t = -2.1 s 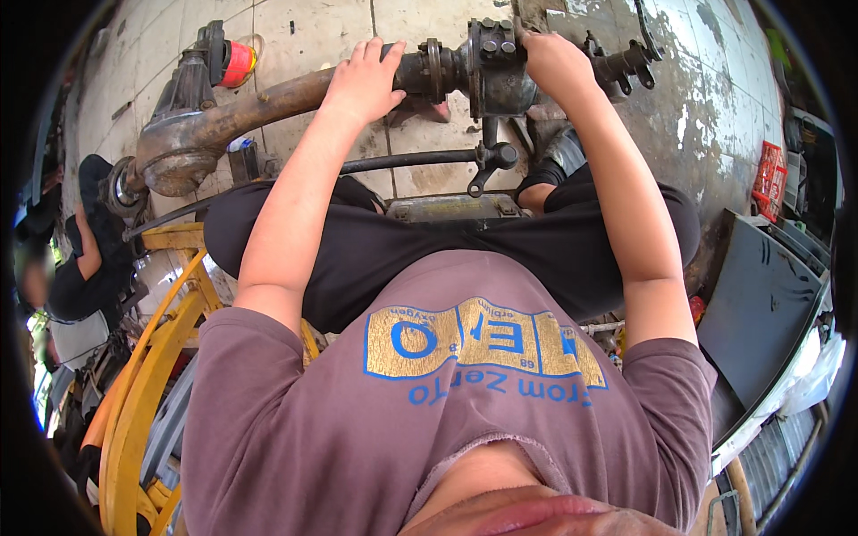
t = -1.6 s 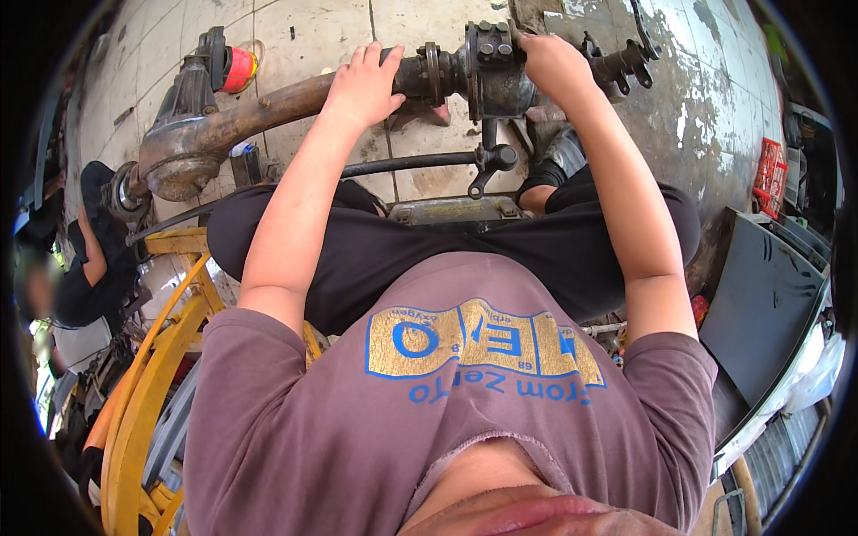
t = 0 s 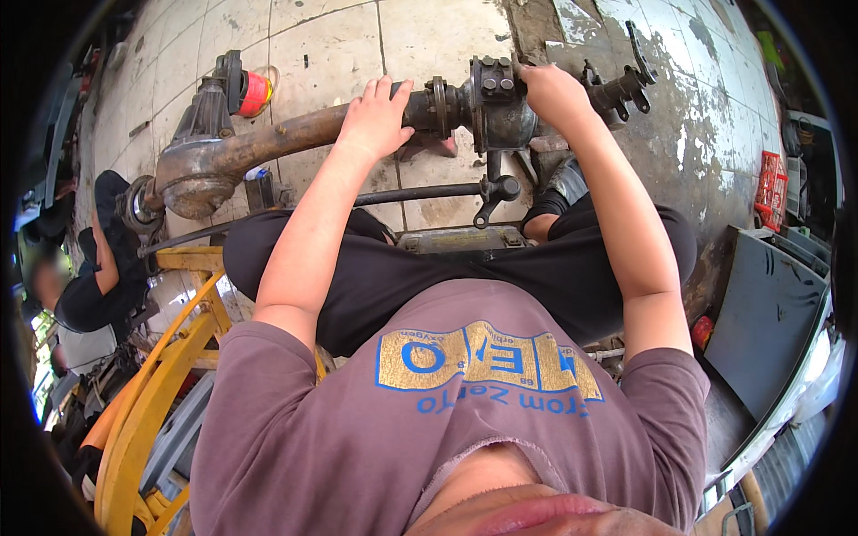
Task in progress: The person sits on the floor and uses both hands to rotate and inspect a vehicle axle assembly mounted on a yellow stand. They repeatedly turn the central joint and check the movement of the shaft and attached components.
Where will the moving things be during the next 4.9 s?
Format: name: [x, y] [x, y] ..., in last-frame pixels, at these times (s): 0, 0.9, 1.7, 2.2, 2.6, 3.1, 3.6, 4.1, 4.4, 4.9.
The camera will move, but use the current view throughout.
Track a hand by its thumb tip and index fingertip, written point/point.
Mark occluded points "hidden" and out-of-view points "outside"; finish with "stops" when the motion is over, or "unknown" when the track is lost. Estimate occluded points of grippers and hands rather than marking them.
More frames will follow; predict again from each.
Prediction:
small brown piece of sandpaper: [519, 66] [525, 64] [536, 78] [543, 46] [502, 56] [496, 51] [482, 61] [485, 56] stops
left hand: [406, 131]/[408, 82] [406, 130]/[408, 82] [410, 128]/[411, 80] [377, 157]/[367, 111] [385, 154]/[372, 120] [379, 143]/[369, 112] [383, 146]/[368, 125] [403, 125]/[395, 82] [410, 132]/[398, 88] [411, 125]/[394, 79]
right hand: [535, 84]/[524, 79] [542, 82]/[536, 81] [557, 97]/[537, 88] [585, 72]/[550, 44] [543, 74]/[510, 58] [516, 81]/[500, 58] [501, 89]/[490, 72] [487, 93]/[490, 64] [485, 81]/[486, 59] [487, 79]/[490, 63]

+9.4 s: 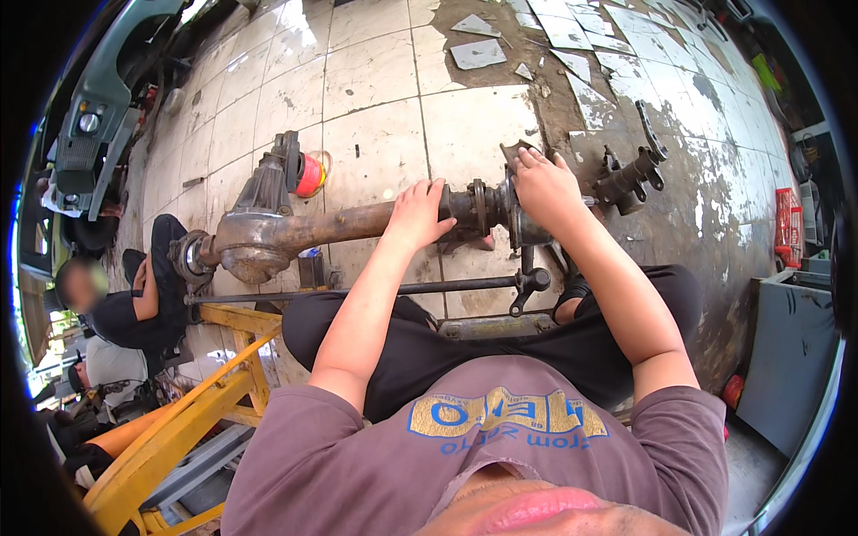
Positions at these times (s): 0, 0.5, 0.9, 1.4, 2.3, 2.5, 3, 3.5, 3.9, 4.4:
small brown piece of sandpaper: [516, 153] [513, 155] [511, 152] [510, 154] [513, 153] [513, 153] [512, 153] [510, 152] [513, 153] [540, 117]

